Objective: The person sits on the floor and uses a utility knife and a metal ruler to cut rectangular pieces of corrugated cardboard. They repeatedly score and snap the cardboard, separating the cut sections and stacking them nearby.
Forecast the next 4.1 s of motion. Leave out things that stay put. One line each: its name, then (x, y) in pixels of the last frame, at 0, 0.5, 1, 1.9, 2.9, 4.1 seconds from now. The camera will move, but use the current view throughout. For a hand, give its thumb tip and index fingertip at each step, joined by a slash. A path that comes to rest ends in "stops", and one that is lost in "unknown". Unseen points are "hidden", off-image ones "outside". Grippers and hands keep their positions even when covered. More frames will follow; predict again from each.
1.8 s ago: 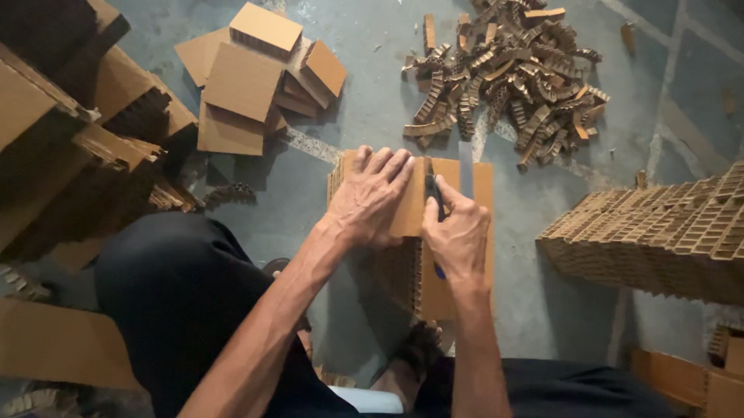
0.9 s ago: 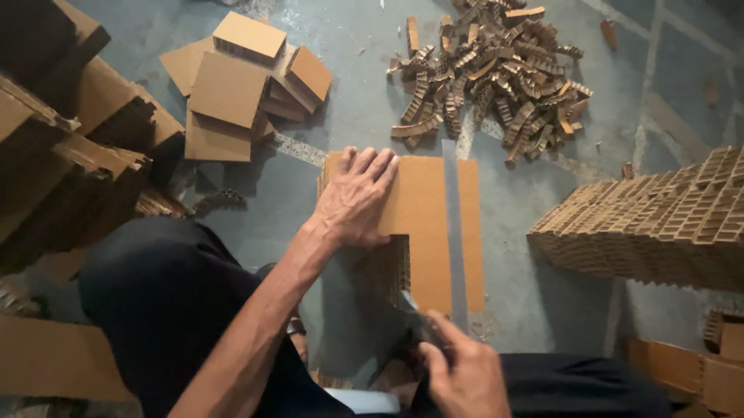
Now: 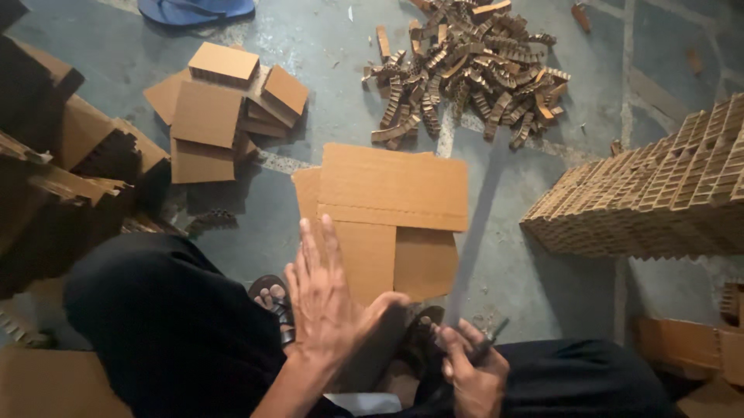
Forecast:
black and blue utility knife: (482, 346) (436, 313) (436, 307) (408, 200) (414, 216) (425, 260)
metal ruler: (477, 232) (404, 219) (406, 213) (413, 157) (413, 200) (416, 203)
L-shaped honeycomb cardboard piece: (378, 215) (377, 214) (377, 209) (370, 204) (362, 204) (378, 216)
left hand: (410, 301)/(323, 215) (400, 244)/(378, 162) (403, 240)/(385, 164) (381, 321)/(381, 220) (385, 323)/(379, 217) (399, 234)/(386, 153)
right hand: (448, 335)/(458, 321) (407, 297)/(412, 285) (407, 294)/(416, 278) (402, 188)/(411, 171) (397, 176)/(392, 164) (412, 258)/(428, 246)

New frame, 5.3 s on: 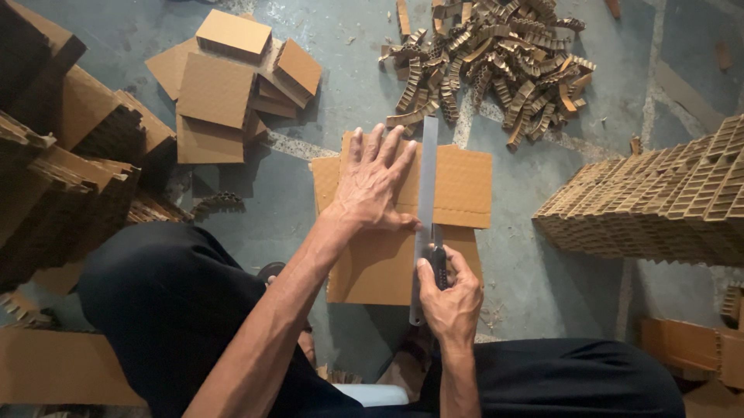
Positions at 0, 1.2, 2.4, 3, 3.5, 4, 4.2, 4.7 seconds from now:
black and blue utility knife: (438, 265) (438, 264) (434, 262) (448, 202) (446, 185) (449, 210) (446, 247) (459, 279)
left hand: (414, 233)/(409, 140) (414, 232)/(425, 157) (414, 224)/(418, 158) (419, 220)/(420, 162) (419, 215)/(428, 153) (415, 211)/(424, 153) (415, 218)/(422, 151) (408, 231)/(413, 166)
right hand: (423, 261)/(434, 247) (420, 260)/(432, 246) (419, 258)/(433, 243) (446, 196)/(457, 175) (440, 164)/(447, 143) (444, 200)/(442, 184) (442, 247)/(446, 223) (427, 273)/(446, 272)

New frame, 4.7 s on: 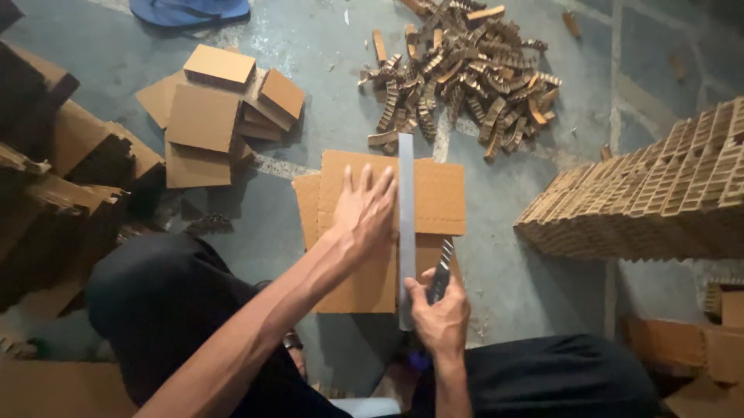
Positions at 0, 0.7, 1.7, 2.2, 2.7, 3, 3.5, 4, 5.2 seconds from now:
black and blue utility knife: (439, 282) (391, 202) (394, 240) (379, 194) (372, 183) (389, 215) (423, 268) (447, 293) (439, 247)
metal ruler: (407, 230) (405, 171) (393, 183) (382, 152) (391, 151) (394, 168) (400, 210) (427, 223) (432, 204)
L-shaped honeycomb cardboard piece: (379, 223) (371, 213) (375, 213) (373, 214) (369, 211) (373, 213) (374, 218) (268, 175) (363, 305)
left hand: (390, 240)/(391, 179) (374, 326)/(377, 227) (384, 319)/(377, 222) (387, 325)/(378, 227) (386, 325)/(378, 224) (386, 318)/(378, 225) (397, 322)/(350, 221) (264, 266)/(251, 257) (327, 310)/(330, 271)
right hand: (409, 277)/(427, 276) (410, 191)/(418, 172) (416, 227)/(413, 211) (417, 203)/(421, 182) (399, 183)/(405, 162) (405, 188)/(399, 181) (431, 267)/(457, 247) (431, 291)/(445, 270) (497, 310)/(481, 275)

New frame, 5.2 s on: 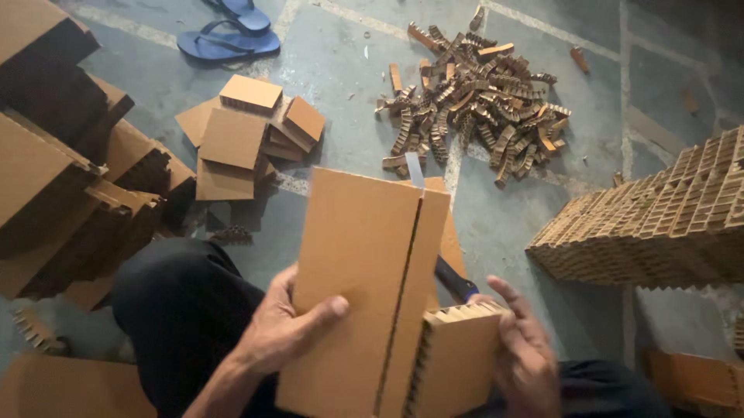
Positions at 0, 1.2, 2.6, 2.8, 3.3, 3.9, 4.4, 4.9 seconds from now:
L-shaped honeycomb cardboard piece: (378, 302) (375, 293) (440, 304) (439, 306) (444, 308) (444, 299) (432, 310) (437, 294)
narrow honeycomb cardboard strip: hidden hidden (456, 331) (468, 313) (461, 305) (475, 269) (448, 276) (468, 233)
left hand: (343, 298)/(347, 267) (374, 344)/(367, 299) (414, 363)/(423, 336) (418, 370)/(431, 348) (454, 370)/(455, 343) (436, 355)/(446, 329) (431, 371)/(444, 318) (433, 364)/(441, 303)
right hand: (509, 312)/(494, 278) (451, 318)/(434, 272) (444, 312)/(444, 309) (439, 296)/(448, 283) (464, 321)/(469, 296) (499, 313)/(510, 219) (480, 310)/(476, 284) (460, 280)/(481, 261)

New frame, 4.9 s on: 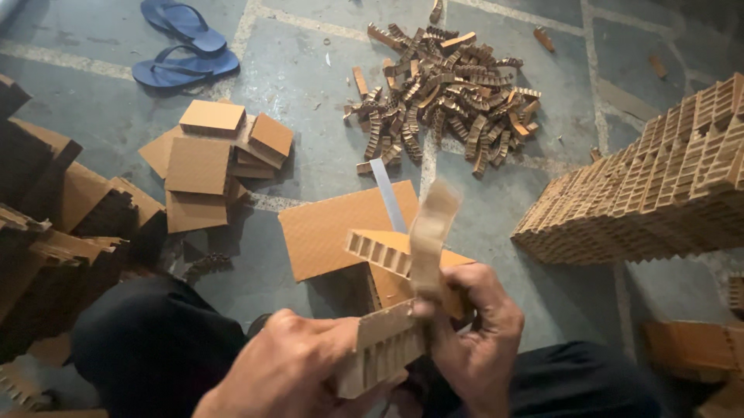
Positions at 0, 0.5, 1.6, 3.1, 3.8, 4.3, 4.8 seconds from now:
L-shaped honeycomb cardboard piece: (395, 313) (393, 319) (395, 295) (428, 307) (394, 365) (402, 302) (382, 299)
narrow honeycomb cardboard strip: (430, 244) (399, 244) (221, 244) stops
narrow honeycomb cardboard strip: hidden hidden (460, 289) (538, 269) (498, 137) hidden hidden
left hand: (392, 388)/(397, 323) (384, 377)/(386, 326) (352, 384)/(371, 324) (364, 394)/(377, 353) (367, 416)/(391, 349) (363, 332)/(362, 298) (374, 360)/(359, 321)
right hand: (418, 296)/(437, 274) (451, 303)/(453, 278) (449, 313)/(471, 271) (566, 265)/(549, 265) outside/(448, 303) (436, 334)/(449, 292) (441, 302)/(447, 248)

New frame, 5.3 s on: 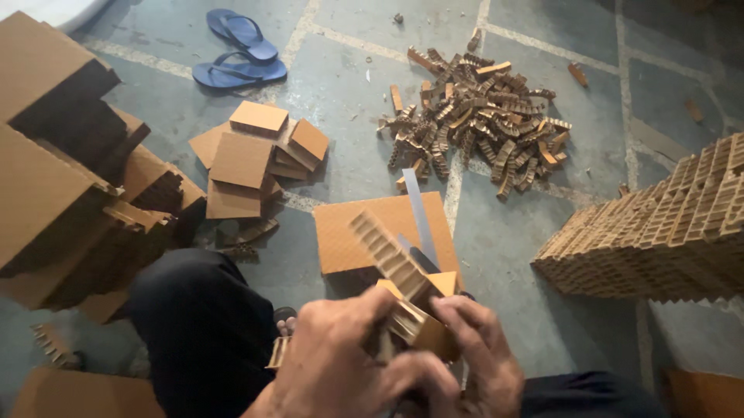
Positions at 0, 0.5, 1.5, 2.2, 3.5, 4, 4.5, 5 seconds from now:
black and blue utility knife: (421, 258) (421, 258) (421, 258) (421, 258) (421, 258) (423, 254) (376, 210) (367, 205)
metal ruler: (421, 218) (421, 218) (421, 218) (421, 218) (421, 218) (421, 218) (396, 189) (388, 183)
L-shaped honeycomb cardboard piece: (401, 296) (393, 301) (396, 298) (403, 284) (291, 147) (282, 189) stops
short honeycomb cardboard strip: (421, 327) (433, 323) (465, 286) (693, 311) hidden hidden hidden hidden
left hand: (439, 366)/(400, 315) (412, 377)/(403, 342) (417, 380)/(419, 341) (397, 386)/(398, 325) (291, 191)/(262, 96) (372, 281)/(362, 195) (357, 244)/(363, 195) (359, 244)/(364, 193)
right hand: (421, 352)/(435, 303) (433, 340)/(442, 293) (458, 296)/(460, 271) (628, 315)/(640, 309) (322, 241)/(331, 218) (431, 272)/(442, 252) (396, 226)/(399, 203) (392, 223)/(391, 200)

